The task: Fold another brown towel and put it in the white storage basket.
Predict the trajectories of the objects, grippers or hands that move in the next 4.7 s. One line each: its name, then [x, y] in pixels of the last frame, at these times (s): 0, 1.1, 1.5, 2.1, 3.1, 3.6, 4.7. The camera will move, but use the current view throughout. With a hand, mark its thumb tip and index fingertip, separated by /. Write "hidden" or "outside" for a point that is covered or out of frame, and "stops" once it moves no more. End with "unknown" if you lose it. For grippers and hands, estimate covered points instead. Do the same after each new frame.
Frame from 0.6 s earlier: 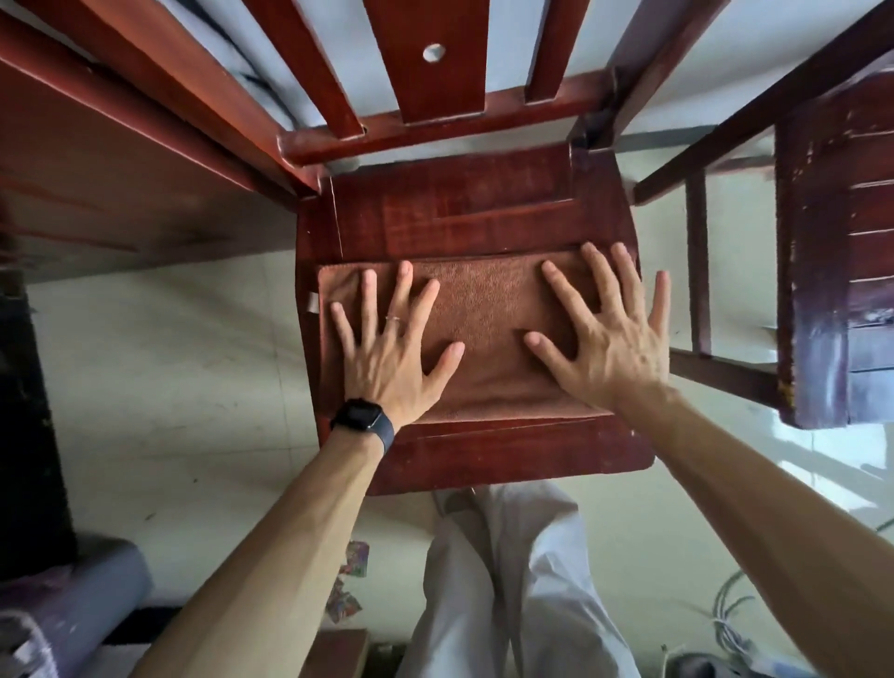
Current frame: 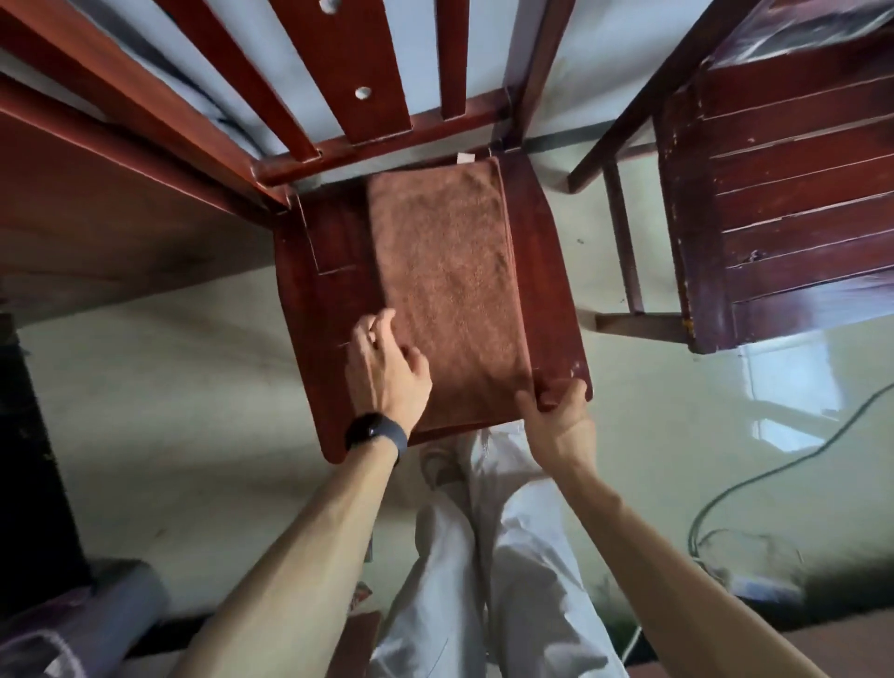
brown towel with white tag: [450, 294] [444, 352] [450, 302] [452, 294] [451, 298] [462, 299] hidden
left hand: [414, 355]/[393, 315] [394, 457]/[398, 427] [385, 258]/[385, 277] [402, 249]/[377, 240] [395, 288]/[383, 283] [387, 298]/[390, 269] unknown
right hand: [521, 392]/[547, 396] [519, 475]/[518, 436] [518, 256]/[518, 265] [510, 238]/[532, 250] [493, 281]/[518, 270] [520, 283]/[532, 269] unknown

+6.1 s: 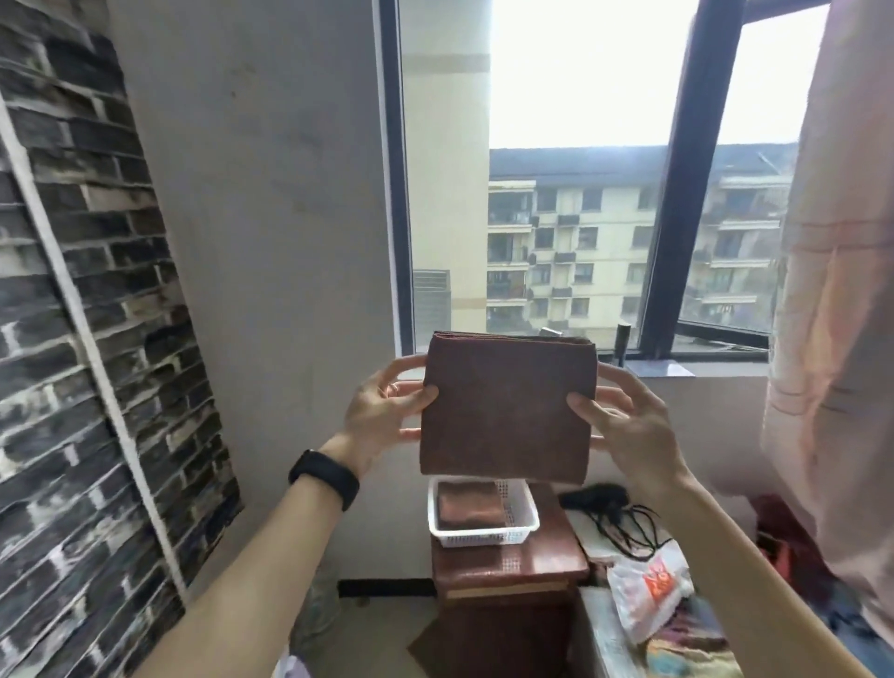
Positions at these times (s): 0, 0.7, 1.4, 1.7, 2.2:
brown towel with white tag: [507, 407] [489, 460] [469, 490] [469, 496] [468, 486]
left hand: [436, 389]/[432, 363] [454, 452]/[454, 441] [440, 485]/[441, 480] [442, 486]/[440, 485] [463, 495]/[457, 478]
right hand: [573, 399]/[583, 366] [517, 448]/[518, 439] [492, 479]/[493, 477] [491, 484]/[495, 484] [473, 495]/[473, 478]

